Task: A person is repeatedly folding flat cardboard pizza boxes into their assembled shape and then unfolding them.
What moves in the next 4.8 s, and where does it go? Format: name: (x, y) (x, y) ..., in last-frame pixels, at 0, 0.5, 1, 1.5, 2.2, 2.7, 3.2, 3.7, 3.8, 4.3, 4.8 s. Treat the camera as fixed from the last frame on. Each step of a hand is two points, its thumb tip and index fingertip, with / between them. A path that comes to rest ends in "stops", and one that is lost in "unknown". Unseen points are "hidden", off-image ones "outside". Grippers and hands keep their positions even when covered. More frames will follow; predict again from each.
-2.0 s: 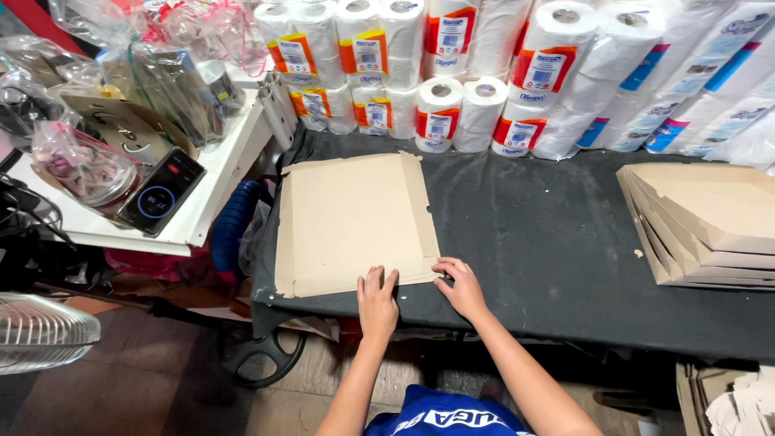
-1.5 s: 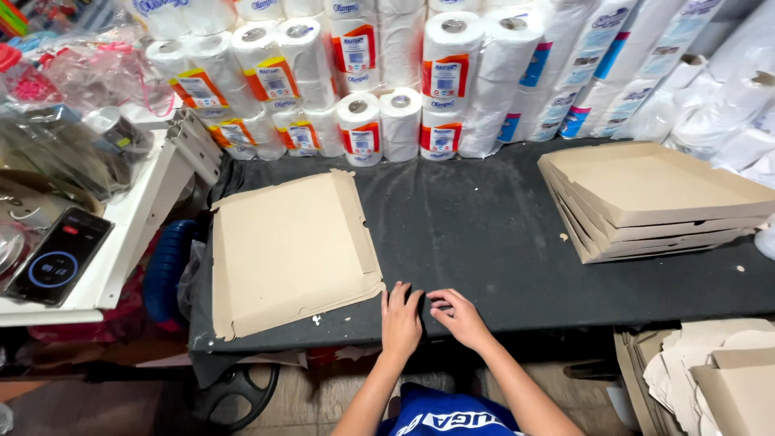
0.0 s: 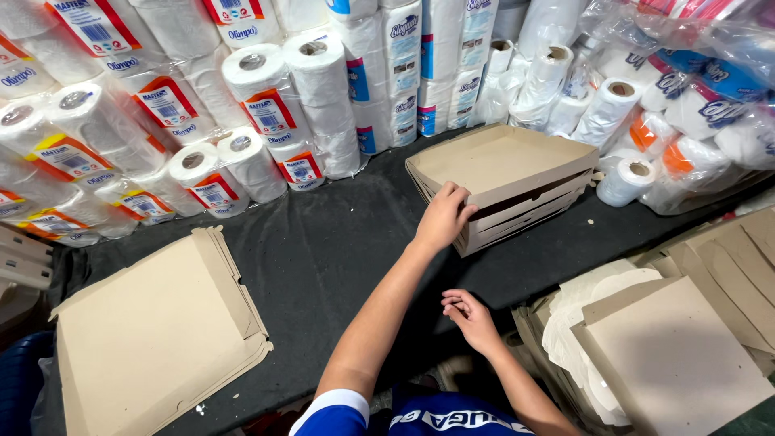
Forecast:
brown cardboard pizza box tray: (501, 162) (487, 179) (379, 251) (329, 292) (295, 309) (293, 299) (299, 290) (323, 282) (325, 281) (342, 269) (345, 269)
left hand: (475, 209)/(467, 203) (424, 244)/(401, 243) (339, 338)/(316, 343) (292, 381)/(274, 383) (347, 385)/(348, 378) (357, 357)/(359, 357) (368, 337)/(360, 343) (318, 366)/(310, 361) (322, 364)/(316, 368) (368, 365)/(371, 345) (369, 353)/(375, 348)
right hand: (446, 306)/(442, 293) (441, 310)/(436, 298) (450, 299)/(435, 294) (424, 313)/(413, 305) (376, 360)/(379, 334) (369, 339)/(374, 316) (384, 318)/(386, 301) (434, 282)/(416, 284) (421, 289)/(405, 289) (380, 334)/(380, 329) (385, 336)/(383, 321)

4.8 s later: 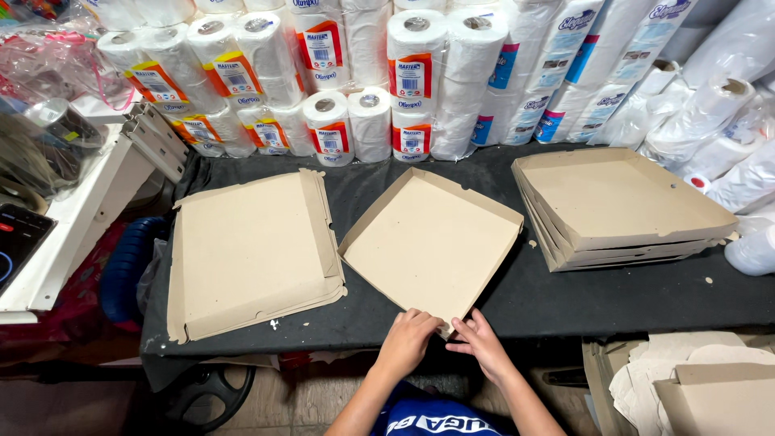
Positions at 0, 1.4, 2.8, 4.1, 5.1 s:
brown cardboard pizza box tray: (432, 246) (390, 259) (433, 250) (402, 258) (432, 253)
left hand: (434, 330)/(441, 328) (375, 316)/(372, 316) (400, 332)/(403, 331) (385, 321)/(389, 320) (387, 332)/(391, 336)
right hand: (454, 320)/(452, 307) (472, 306)/(459, 296) (462, 306)/(466, 289) (469, 324)/(449, 310) (486, 297)/(480, 294)

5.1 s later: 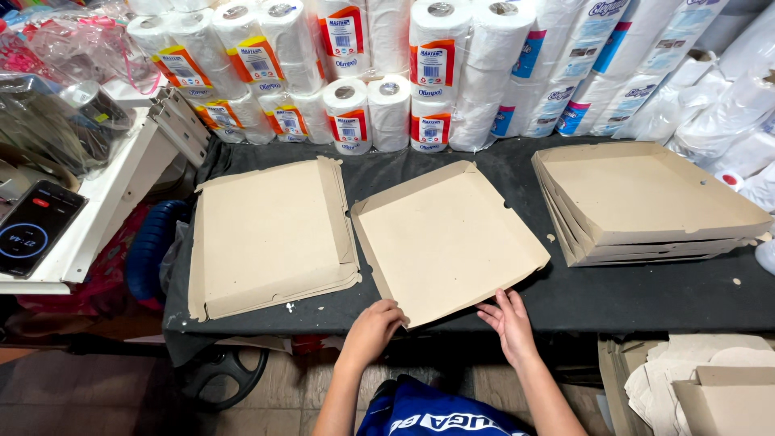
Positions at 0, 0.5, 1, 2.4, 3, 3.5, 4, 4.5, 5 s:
brown cardboard pizza box tray: (448, 243) (448, 244) (447, 247) (437, 254) (410, 229) (322, 236) (282, 237) (271, 231) (271, 232)
left hand: (400, 320)/(404, 324) (399, 324)/(410, 325) (395, 322)/(412, 318) (332, 336)/(352, 302) (310, 328)/(317, 323) (250, 326)/(247, 315) (217, 297)/(219, 311) (208, 262)/(197, 264) (214, 262)/(196, 262)
right hand: (501, 290)/(495, 287) (492, 293)/(491, 287) (493, 299)/(494, 292) (470, 296)/(470, 289) (471, 289)/(478, 256) (434, 289)/(437, 275) (379, 282)/(387, 276) (345, 271)/(357, 257) (337, 270)/(355, 249)

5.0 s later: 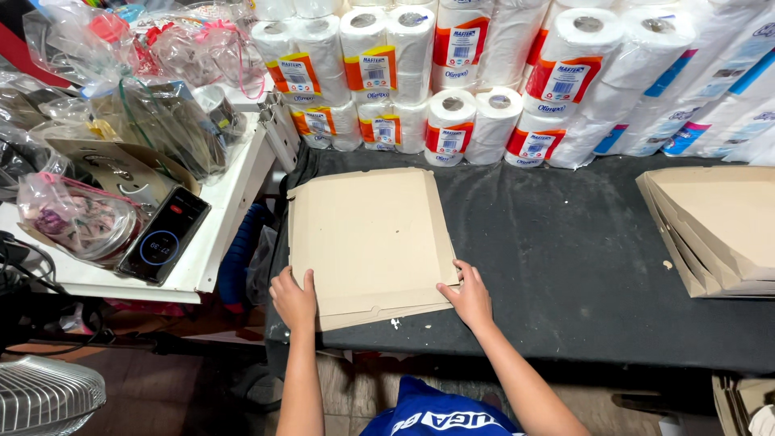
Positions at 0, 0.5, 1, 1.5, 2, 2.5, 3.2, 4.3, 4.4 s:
brown cardboard pizza box tray with round hole: (721, 220) (721, 220) (721, 220) (721, 220) (721, 220) (730, 218) (668, 205) (477, 253) (479, 253)
left hand: (309, 270)/(290, 269) (325, 276)/(302, 263) (340, 284)/(337, 277) (472, 292)/(472, 286) (590, 302)/(588, 297) (639, 329)/(638, 327) (592, 334)/(593, 331) (547, 352)/(548, 346) (549, 349)/(548, 348)
right hand: (438, 286)/(454, 264) (438, 288)/(447, 279) (460, 303)/(458, 292) (563, 322)/(556, 315) (711, 303)/(725, 287) (727, 272)/(740, 262) (736, 292)/(746, 300) (565, 348)/(572, 323) (567, 348)/(577, 326)

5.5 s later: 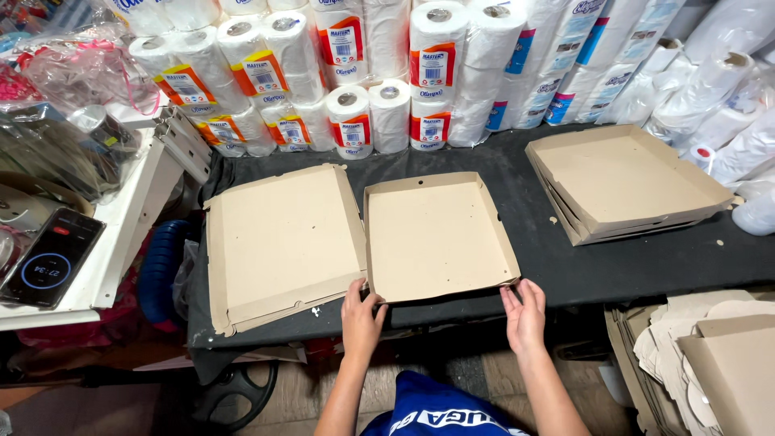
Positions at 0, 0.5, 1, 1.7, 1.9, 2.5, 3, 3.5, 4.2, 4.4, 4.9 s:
brown cardboard pizza box tray with round hole: (438, 237) (462, 243) (467, 241) (466, 244) (466, 244) (472, 248) (451, 252) (435, 247) (408, 237) (417, 238) (419, 240)
left hand: (386, 310)/(381, 304) (433, 325)/(431, 322) (431, 320)/(440, 318) (440, 320)/(450, 316) (444, 324)/(456, 319) (444, 315)/(441, 302) (386, 297)/(362, 271) (382, 317)/(367, 315) (435, 314)/(431, 307) (453, 324)/(454, 306) (446, 327)/(454, 302)
right hand: (527, 281)/(526, 281) (465, 309)/(466, 298) (472, 309)/(475, 298) (480, 308)/(480, 300) (480, 308)/(480, 301) (497, 314)/(497, 304) (516, 307)/(509, 293) (520, 251)/(504, 249) (450, 312)/(440, 302) (454, 309)/(448, 308) (459, 310)/(450, 302)

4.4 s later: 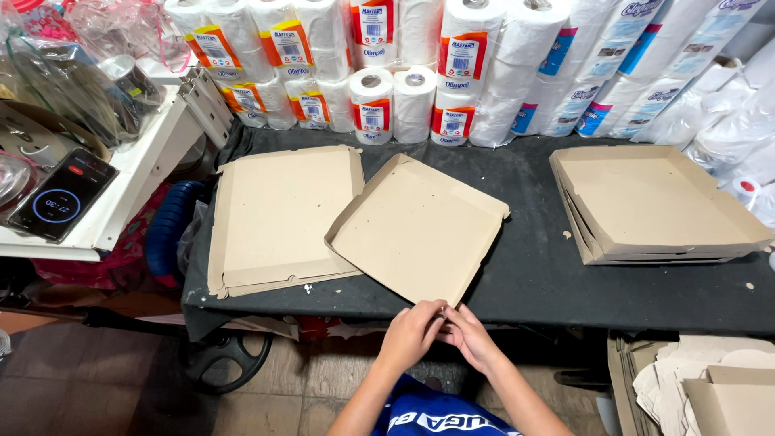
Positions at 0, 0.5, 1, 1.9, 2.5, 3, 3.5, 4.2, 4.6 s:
brown cardboard pizza box tray with round hole: (419, 230) (421, 233) (421, 236) (456, 237) (456, 236) (454, 242) (464, 247) (469, 215) (377, 219)
left hand: (441, 322)/(445, 304) (434, 325)/(446, 300) (439, 317)/(448, 304) (375, 313)/(400, 298) (425, 321)/(431, 320) (428, 326)/(433, 324) (404, 286)/(413, 280) (359, 259)/(369, 251) (316, 275)/(314, 263)
right hand: (446, 308)/(440, 306) (451, 309)/(444, 301) (457, 309)/(449, 307) (542, 293)/(523, 289) (441, 326)/(431, 329) (450, 327)/(446, 330) (474, 329)/(465, 319) (497, 267)/(506, 247) (467, 272)/(469, 250)

